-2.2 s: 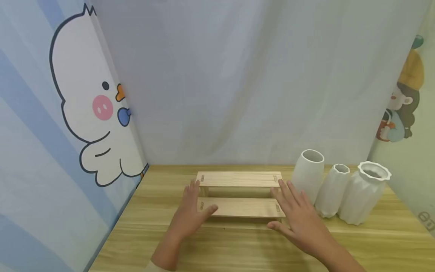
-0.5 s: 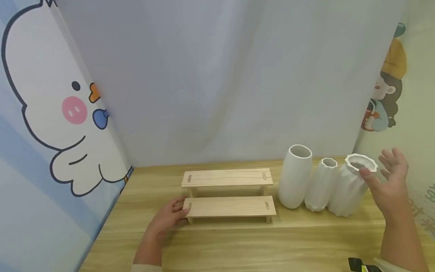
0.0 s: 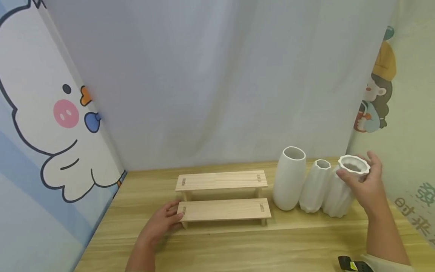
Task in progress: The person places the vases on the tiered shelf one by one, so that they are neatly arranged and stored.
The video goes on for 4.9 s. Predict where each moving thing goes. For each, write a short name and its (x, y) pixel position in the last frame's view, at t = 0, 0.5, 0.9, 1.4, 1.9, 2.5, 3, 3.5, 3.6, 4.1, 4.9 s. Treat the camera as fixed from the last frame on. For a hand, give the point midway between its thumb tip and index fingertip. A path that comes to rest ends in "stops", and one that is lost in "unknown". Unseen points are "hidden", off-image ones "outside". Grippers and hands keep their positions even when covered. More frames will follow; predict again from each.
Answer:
wide white ribbed vase with scalloped rim: (343, 188) (343, 188) (342, 187) (345, 187) (355, 188) (350, 193) (339, 195) (324, 200) (321, 201) (303, 206) (286, 209)
right hand: (344, 160) (342, 159) (338, 161) (342, 160) (353, 157) (346, 161) (334, 165) (318, 168) (313, 169) (295, 174) (278, 176)

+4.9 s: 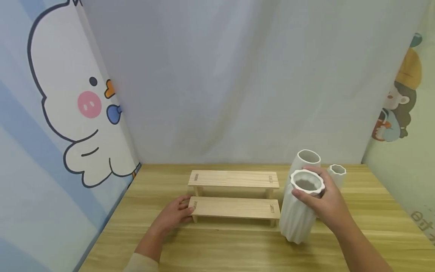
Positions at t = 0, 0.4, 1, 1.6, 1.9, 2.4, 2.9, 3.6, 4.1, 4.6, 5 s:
wide white ribbed vase with scalloped rim: (300, 208) (297, 205) (284, 198) (266, 191) (259, 189) (251, 185) (243, 183) (232, 182) (223, 182) (216, 182) (212, 183)
right hand: (291, 177) (285, 174) (273, 168) (255, 163) (247, 160) (240, 157) (232, 156) (220, 154) (211, 154) (204, 155) (199, 157)

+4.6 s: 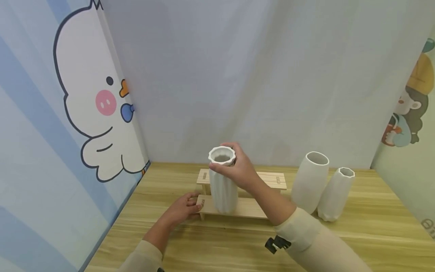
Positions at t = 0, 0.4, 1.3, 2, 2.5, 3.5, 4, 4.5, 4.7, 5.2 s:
wide white ribbed vase with scalloped rim: (224, 181) (219, 182) (214, 183) stops
right hand: (214, 154) (209, 155) (204, 157) (203, 159) (202, 159) (203, 159) (214, 153) (222, 156) (226, 158) (234, 166)

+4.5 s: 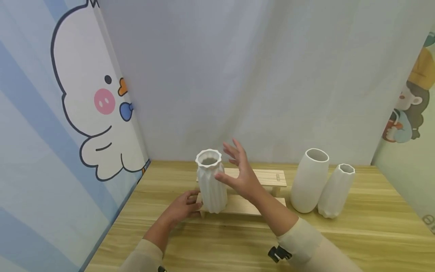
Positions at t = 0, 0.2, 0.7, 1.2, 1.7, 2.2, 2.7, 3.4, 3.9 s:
right hand: (222, 154) (225, 156) (233, 164) (239, 171) (247, 178) (254, 185) (260, 191) (272, 202) (283, 211)

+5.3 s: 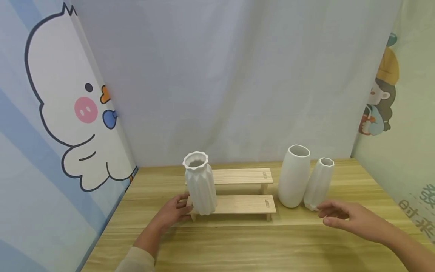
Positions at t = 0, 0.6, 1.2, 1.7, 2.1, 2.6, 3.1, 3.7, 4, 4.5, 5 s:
right hand: (312, 208) (328, 191) (336, 163) (330, 157) (322, 156) (316, 154) (312, 156) (308, 159) (308, 159) stops

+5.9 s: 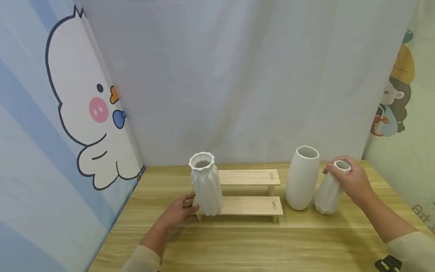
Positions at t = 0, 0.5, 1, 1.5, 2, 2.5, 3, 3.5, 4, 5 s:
slim white faceted vase with narrow mouth: (331, 188) (340, 191) (347, 197) (344, 206) (336, 212) (326, 216) (317, 219) (310, 216) (304, 209) (301, 195)
right hand: (320, 164) (329, 166) (335, 171) (333, 177) (324, 183) (315, 188) (306, 191) (299, 188) (293, 182) (290, 170)

